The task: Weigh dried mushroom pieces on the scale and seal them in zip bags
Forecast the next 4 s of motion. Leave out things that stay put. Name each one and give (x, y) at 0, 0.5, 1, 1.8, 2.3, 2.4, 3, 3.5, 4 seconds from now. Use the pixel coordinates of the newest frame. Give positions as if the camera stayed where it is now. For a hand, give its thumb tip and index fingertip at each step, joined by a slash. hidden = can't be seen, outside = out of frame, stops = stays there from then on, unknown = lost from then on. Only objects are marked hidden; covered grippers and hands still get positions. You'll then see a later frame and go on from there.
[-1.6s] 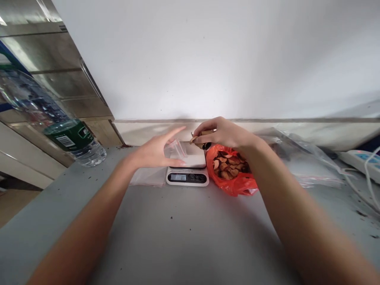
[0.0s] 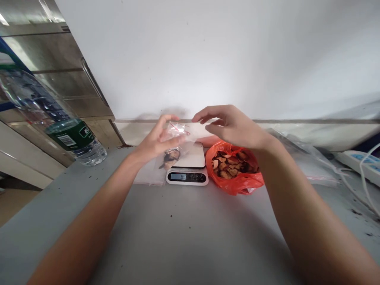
clear zip bag: (176, 146) (201, 143) (229, 144) (230, 149) (223, 151) (221, 151) (213, 149) (206, 142) (208, 143)
handful of dried mushroom pieces: (170, 158) (199, 158) (228, 159) (226, 161) (222, 164) (219, 164) (211, 160) (200, 155) (202, 156)
left hand: (192, 138)/(182, 120) (207, 116)/(204, 118) (218, 117)/(214, 126) (225, 123)/(225, 130) (223, 124)/(220, 132) (220, 123)/(218, 131) (218, 125)/(217, 131) (200, 115)/(195, 123) (203, 116)/(198, 125)
right hand: (201, 130)/(191, 126) (215, 122)/(227, 125) (241, 120)/(259, 124) (228, 128)/(231, 136) (217, 130)/(224, 136) (217, 129)/(224, 135) (219, 129)/(220, 136) (228, 128)/(233, 133) (233, 131)/(243, 135)

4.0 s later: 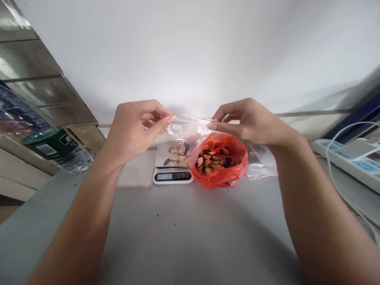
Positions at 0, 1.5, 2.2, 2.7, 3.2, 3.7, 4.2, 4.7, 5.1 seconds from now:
clear zip bag: (183, 142) (300, 120) hidden hidden hidden hidden hidden hidden hidden
handful of dried mushroom pieces: (178, 155) (293, 116) hidden hidden hidden hidden hidden hidden hidden
handful of dried mushroom pieces: hidden hidden hidden hidden hidden hidden hidden (205, 160) (217, 154)
left hand: (175, 118)/(171, 126) (244, 152)/(242, 157) (203, 158)/(197, 164) (152, 163)/(153, 167) (156, 164)/(159, 164) (160, 165)/(163, 158) stops
right hand: (204, 130)/(215, 133) (310, 132)/(287, 117) (236, 142)/(227, 144) (212, 160)/(214, 157) unknown

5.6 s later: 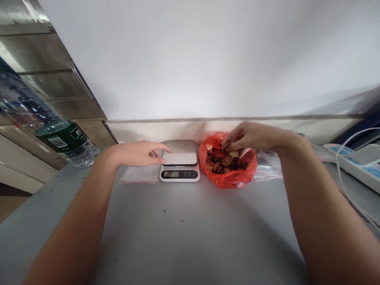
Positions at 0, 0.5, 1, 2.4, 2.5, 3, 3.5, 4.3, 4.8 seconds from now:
clear zip bag: hidden hidden hidden hidden hidden hidden (140, 172) (137, 169) (155, 138)
handful of dried mushroom pieces: (232, 149) (180, 153) stops
left hand: (167, 162)/(168, 154) (156, 159)/(159, 150) (159, 162)/(163, 153) (154, 154)/(160, 148) (155, 154)/(161, 148) (155, 153)/(159, 148) (150, 181)/(146, 172) (144, 177)/(136, 176) unknown
right hand: (230, 151)/(227, 155) (181, 151)/(173, 152) (178, 146)/(175, 143) (182, 141)/(180, 141) (183, 140)/(181, 139) (199, 133)/(198, 135) (197, 137)/(195, 140) (191, 141)/(192, 142) (161, 139)/(169, 148)

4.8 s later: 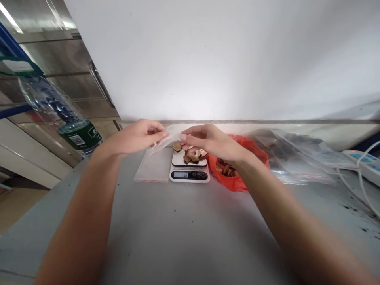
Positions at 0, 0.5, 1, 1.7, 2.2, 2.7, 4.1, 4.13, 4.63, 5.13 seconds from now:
clear zip bag: (169, 138) (186, 136) (188, 132) (181, 132) (179, 132) (162, 147) (158, 163) (158, 163) (153, 163) (157, 165)
handful of dried mushroom pieces: (191, 154) (191, 154) (191, 154) (191, 154) (191, 154) (189, 153) (183, 148) (181, 149) (147, 169) (150, 172)
dark dried mushroom slice: hidden hidden hidden hidden hidden hidden (198, 192) (198, 192) (198, 193) (184, 150)
right hand: (175, 139)/(182, 148) (175, 131)/(193, 140) (194, 129)/(183, 131) (192, 142)/(192, 145) (190, 128)/(195, 135) (184, 160)/(189, 145) (179, 155)/(176, 141) (178, 154)/(175, 140) (200, 193)/(197, 189) (189, 154)/(189, 151)

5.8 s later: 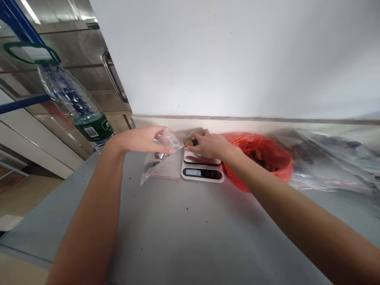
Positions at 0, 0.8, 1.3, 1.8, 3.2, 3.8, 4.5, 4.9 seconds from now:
clear zip bag: (160, 155) (167, 160) (178, 155) (184, 141) (248, 143) (245, 147) (248, 157) (247, 157)
handful of dried mushroom pieces: (154, 162) (158, 166) (172, 164) (181, 150) (250, 160) (237, 159) (242, 168) (239, 169)
left hand: (179, 152)/(173, 139) (187, 160)/(185, 140) (200, 156)/(195, 123) unknown
right hand: (185, 151)/(188, 140) (200, 148)/(196, 149) (194, 145)/(191, 140) (195, 127)/(198, 129) (285, 117)/(290, 125) (281, 132)/(289, 133) (246, 137)/(259, 150) (246, 136)/(255, 147)

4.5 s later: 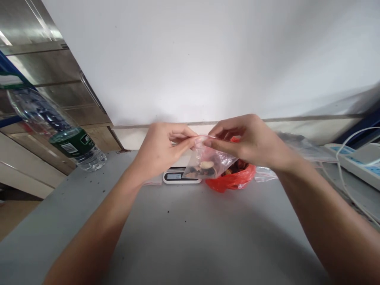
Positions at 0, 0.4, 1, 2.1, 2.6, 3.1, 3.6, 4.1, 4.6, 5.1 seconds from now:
clear zip bag: (207, 159) (206, 159) (197, 157) (245, 150) (273, 137) (289, 140) stops
handful of dried mushroom pieces: (204, 169) (202, 170) (195, 170) (234, 160) (281, 130) (277, 133) stops
handful of dried mushroom pieces: hidden hidden hidden hidden hidden hidden (218, 164) (222, 160) (223, 141) (182, 154)
left hand: (203, 138)/(201, 147) (202, 139)/(202, 145) (185, 136)/(180, 144) (275, 108)/(275, 120) (247, 162)/(242, 170) (236, 186)/(225, 188) (215, 180)/(215, 181) (200, 172)/(199, 174) (173, 158)/(176, 160) (155, 161)/(157, 155)
right hand: (198, 144)/(212, 153) (195, 143)/(208, 151) (202, 142)/(212, 148) (262, 143)/(254, 150) (280, 148)/(270, 140) (242, 155)/(248, 162) (225, 177)/(212, 161) (232, 168)/(223, 168) (221, 148)/(215, 150) (184, 157)/(177, 156)

